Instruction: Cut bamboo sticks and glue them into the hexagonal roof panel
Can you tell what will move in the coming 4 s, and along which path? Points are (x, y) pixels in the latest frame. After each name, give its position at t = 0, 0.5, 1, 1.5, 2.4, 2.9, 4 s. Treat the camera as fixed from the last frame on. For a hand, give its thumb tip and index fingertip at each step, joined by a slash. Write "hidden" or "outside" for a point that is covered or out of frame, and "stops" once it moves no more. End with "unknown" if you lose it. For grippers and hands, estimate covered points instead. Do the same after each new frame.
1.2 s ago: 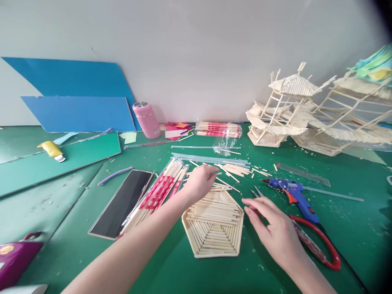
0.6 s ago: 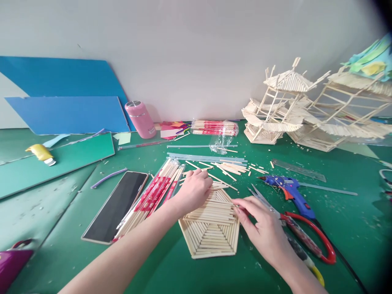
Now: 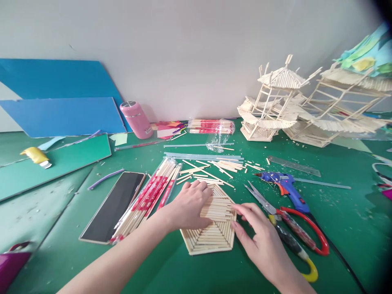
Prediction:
blue glue gun: (285, 184) (285, 184) (292, 181) (304, 177) stops
bunch of cut bamboo sticks: (216, 209) (218, 211) (218, 213) (217, 215) (219, 213) (222, 219) (216, 201)
loose bamboo offcuts: (207, 171) (207, 171) (207, 171) (207, 171) (200, 171) (212, 167) (216, 165)
left hand: (212, 225)/(213, 199) (219, 221)/(210, 210) (219, 222)/(210, 210) (219, 223)/(210, 210) (219, 226)/(213, 214) (223, 233)/(214, 217) (216, 209)/(208, 203)
right hand: (236, 223)/(230, 208) (285, 239)/(284, 220) (295, 194)/(298, 194) (308, 187)/(315, 182) (208, 173)/(211, 175) (186, 185)/(182, 180) (241, 219)/(232, 213)

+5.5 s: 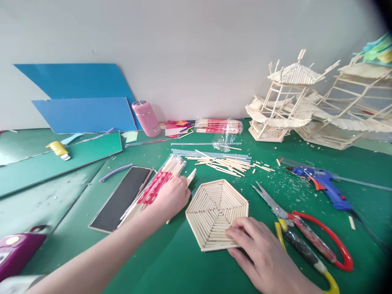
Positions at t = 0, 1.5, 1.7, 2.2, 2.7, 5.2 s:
hexagonal bamboo panel: (217, 214) (209, 204) stops
bunch of cut bamboo sticks: (189, 179) (184, 187) (182, 187) (178, 191) stops
few short bamboo sticks: hidden hidden hidden (199, 227) (207, 217) (219, 204)
left hand: (186, 187)/(185, 191) (180, 194)/(179, 203) (182, 195)/(182, 202) (211, 202)/(217, 219) (216, 196)/(217, 212) (227, 206)/(235, 211)
right hand: (236, 248)/(225, 239) (211, 234)/(199, 224) (206, 215)/(197, 204) (209, 199)/(200, 204) (217, 196)/(209, 191) unknown

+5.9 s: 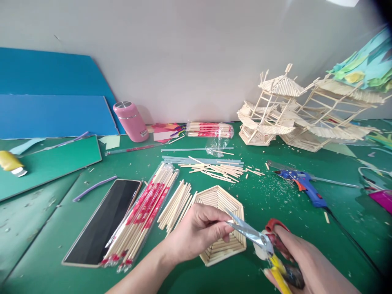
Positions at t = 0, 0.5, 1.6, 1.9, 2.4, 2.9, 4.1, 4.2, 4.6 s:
red and yellow scissors: (273, 252) (282, 232) (296, 236) stops
left hand: (235, 228)/(239, 242) (236, 223)/(236, 241) (239, 219)/(241, 236) (237, 215)/(239, 240) (235, 212)/(242, 238) (233, 213)/(242, 239) (236, 215)/(242, 226) stops
right hand: (272, 266)/(261, 231) (276, 246)/(274, 230) (235, 201)/(228, 202) (233, 204)/(228, 211) (232, 206)/(235, 226) (232, 207)/(232, 225) (227, 198)/(230, 214) (228, 198)/(230, 213) (229, 200)/(231, 215)

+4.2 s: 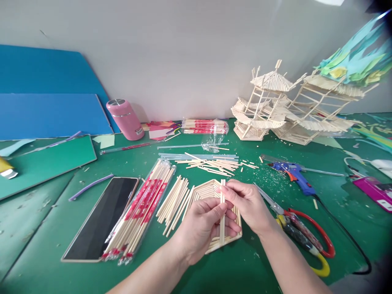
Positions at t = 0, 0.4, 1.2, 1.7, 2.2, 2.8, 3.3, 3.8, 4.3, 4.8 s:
few short bamboo sticks: (222, 212) (223, 213) (209, 196) (221, 209) (220, 209) (220, 208) (223, 204) (222, 209) (170, 166) (178, 170)
left hand: (230, 203)/(235, 214) (231, 205)/(234, 214) (214, 188)/(220, 190) (231, 201)/(233, 213) (230, 201)/(232, 211) (229, 201)/(233, 216) (232, 203)/(239, 219) (231, 202)/(237, 216) (177, 163)/(179, 160) (185, 167)/(188, 167)
right hand: (223, 188)/(225, 203) (224, 190)/(227, 204) (230, 193)/(224, 193) (225, 189)/(226, 205) (223, 188)/(217, 194) (223, 191)/(223, 202) (225, 188)/(226, 201) (227, 192)/(226, 202) (196, 206)/(189, 205) (190, 207)/(188, 212)

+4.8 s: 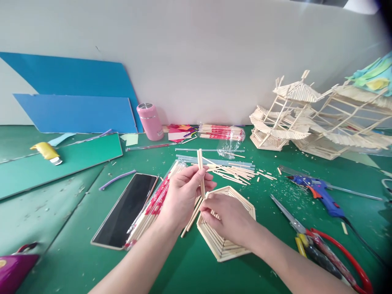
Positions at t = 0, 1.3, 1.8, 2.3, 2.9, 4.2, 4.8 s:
red and yellow scissors: (308, 240) (308, 240) (311, 243) (309, 242) (282, 232) (285, 237) (286, 243)
few short bamboo sticks: (202, 172) (238, 199) (228, 209) (228, 210) (235, 207) (231, 226) (236, 223)
left hand: (208, 170)/(211, 170) (245, 202)/(253, 202) (235, 192)/(239, 196) (241, 199)/(246, 205) (245, 208)/(253, 214) (252, 216)/(252, 225) (249, 219)/(254, 232)
right hand: (207, 209)/(204, 215) (245, 196)/(238, 189) (330, 274)/(329, 249) (301, 254)/(301, 230) (276, 246)/(282, 213) (284, 253)/(273, 220) (285, 260)/(275, 241)

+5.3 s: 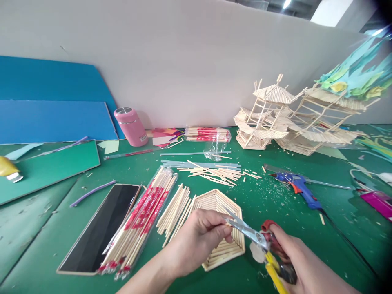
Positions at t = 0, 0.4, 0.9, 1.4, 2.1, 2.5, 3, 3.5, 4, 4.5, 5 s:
red and yellow scissors: (270, 249) (266, 248) (267, 249) (265, 246) (264, 250) (265, 252) (260, 248) (261, 250) (262, 252) (262, 248) (269, 239)
few short bamboo sticks: (224, 225) (224, 224) (225, 226) (224, 223) (223, 228) (224, 225) (223, 224) (226, 229) (227, 233) (227, 233) (218, 214)
left hand: (235, 227)/(239, 246) (233, 226)/(240, 244) (236, 229)/(245, 244) (232, 223)/(234, 240) (236, 233)/(242, 245) (235, 229)/(238, 245) (230, 226)/(235, 237) (228, 229)/(242, 229) (227, 230)/(238, 238) (227, 228)/(237, 231) (229, 215)/(232, 224)
right hand: (272, 265)/(261, 243) (266, 268)/(258, 234) (270, 262)/(267, 251) (264, 267)/(257, 243) (262, 266)/(255, 242) (263, 271)/(255, 246) (255, 265)/(251, 235) unknown

